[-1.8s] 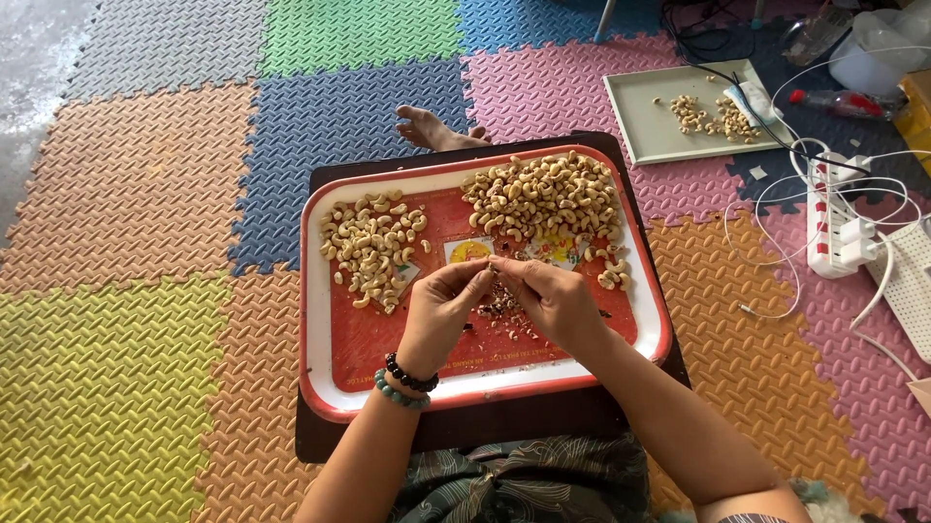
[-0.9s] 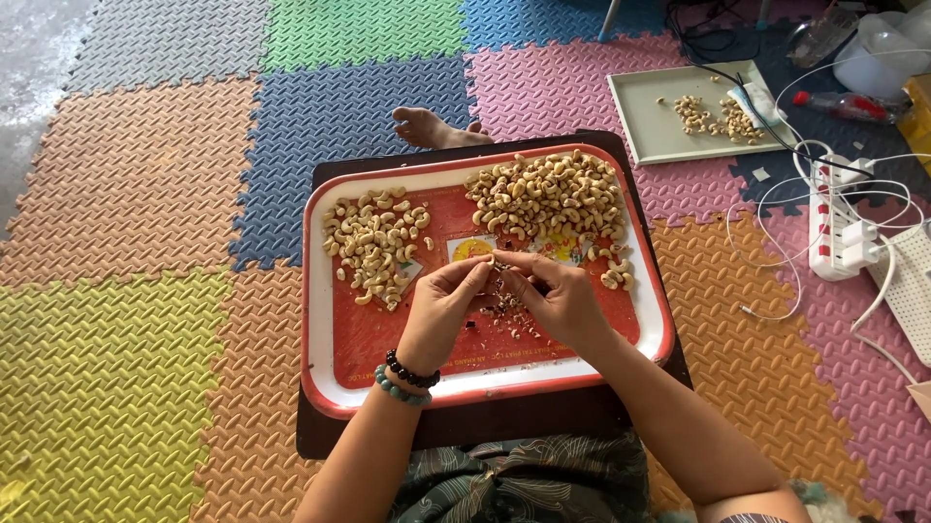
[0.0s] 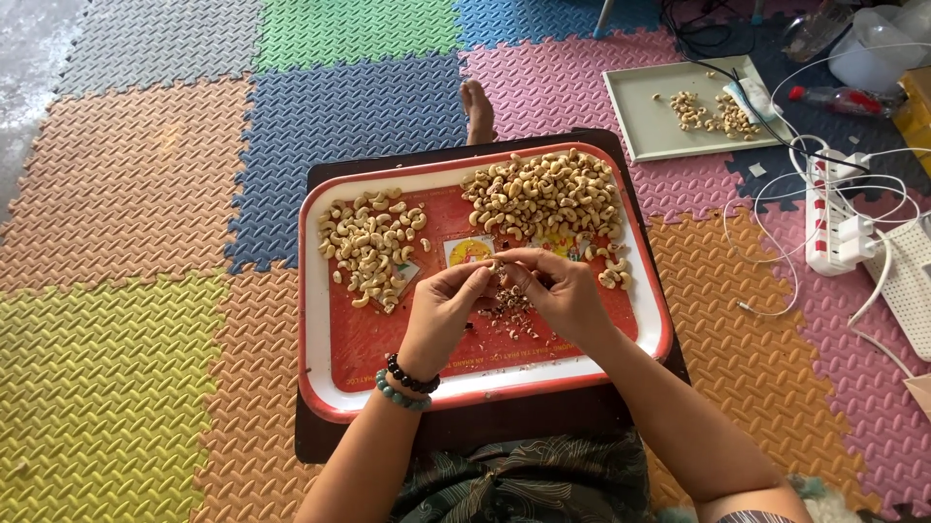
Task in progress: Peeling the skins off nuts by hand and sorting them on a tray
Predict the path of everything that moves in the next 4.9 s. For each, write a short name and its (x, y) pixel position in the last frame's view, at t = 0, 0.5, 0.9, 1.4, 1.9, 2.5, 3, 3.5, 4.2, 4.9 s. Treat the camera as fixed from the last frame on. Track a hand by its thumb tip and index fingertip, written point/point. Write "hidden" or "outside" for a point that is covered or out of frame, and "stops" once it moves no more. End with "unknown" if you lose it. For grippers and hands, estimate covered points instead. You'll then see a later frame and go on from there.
small black-handled peeling knife: (541, 279) (536, 284) (534, 282) (545, 277) (532, 290) (609, 240) (644, 271) (547, 275) (541, 282) (537, 288)
cashew nut: hidden hidden hidden hidden hidden hidden hidden (500, 268) (486, 250) (483, 258)
left hand: (483, 271)/(491, 262) (485, 273)/(491, 260) (478, 267)/(488, 257) (470, 264)/(487, 261) (471, 264)/(487, 271) (443, 244)/(447, 245) (479, 268)/(484, 255) (492, 278)/(500, 261) (472, 258)/(477, 245) (484, 274)/(476, 244)
right hand: (506, 265)/(497, 254) (500, 271)/(495, 259) (501, 273)/(494, 253) (510, 265)/(502, 248) (502, 281)/(491, 261) (581, 217)/(581, 192) (595, 254)/(589, 219) (504, 284)/(514, 228) (509, 275)/(501, 246) (499, 276)/(490, 254)

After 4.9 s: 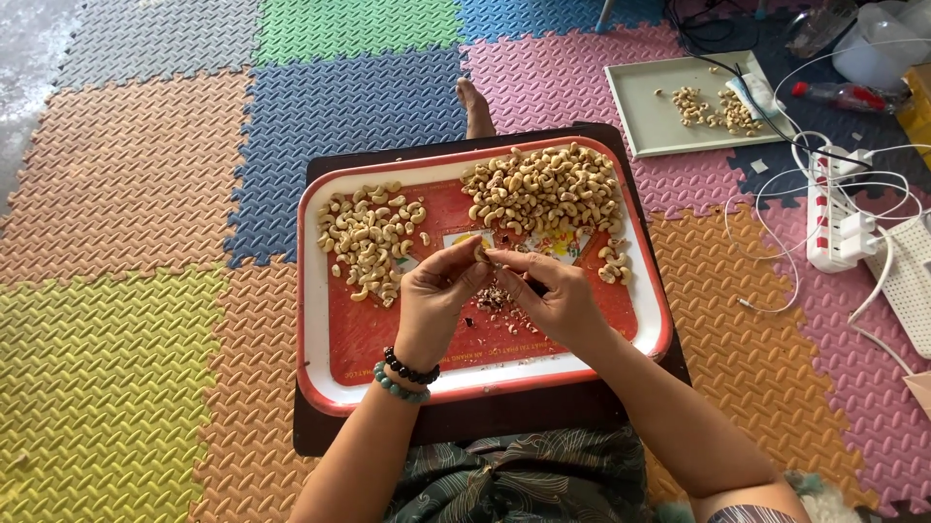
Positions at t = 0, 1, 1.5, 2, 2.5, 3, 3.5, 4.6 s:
left hand: (481, 269)/(473, 239) (491, 273)/(485, 247) stops

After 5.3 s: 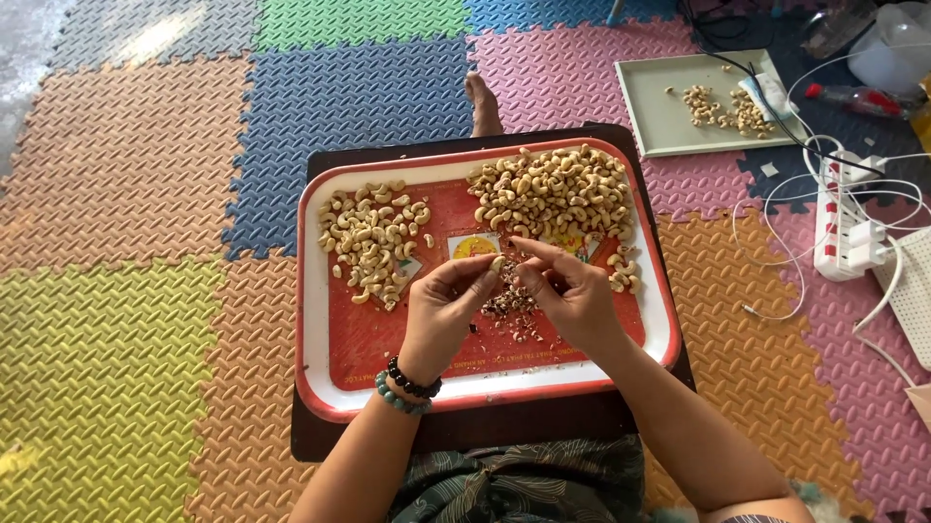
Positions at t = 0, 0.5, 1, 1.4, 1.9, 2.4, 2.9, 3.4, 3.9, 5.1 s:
small black-handled peeling knife: (554, 280) (551, 283) (538, 290) (538, 291) (536, 288) (538, 287) stops
right hand: (519, 268)/(514, 242) (513, 267)/(505, 247) (497, 280)/(493, 261) (497, 279)/(492, 260) (497, 277)/(492, 258) (497, 273)/(492, 258) (502, 270)/(496, 257) (500, 271)/(491, 254) (501, 276)/(497, 253) (503, 266)/(495, 253)

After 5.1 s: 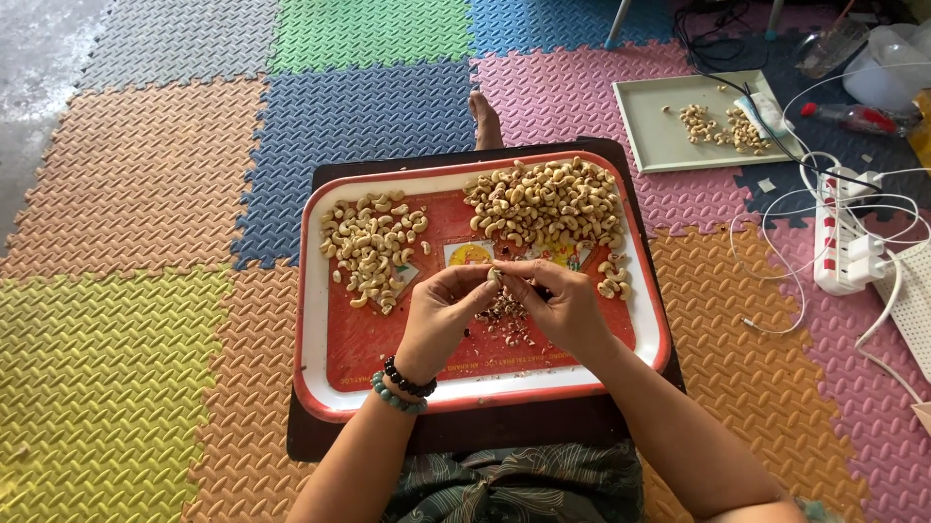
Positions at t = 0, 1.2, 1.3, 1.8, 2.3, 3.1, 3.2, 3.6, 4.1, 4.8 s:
left hand: (496, 285)/(492, 271) (489, 280)/(485, 261) (487, 278)/(485, 259) (479, 278)/(481, 248) (485, 284)/(485, 252) (487, 285)/(483, 262) (489, 284)/(483, 263) (489, 280)/(484, 257) (490, 282)/(487, 259) (493, 286)/(488, 264)

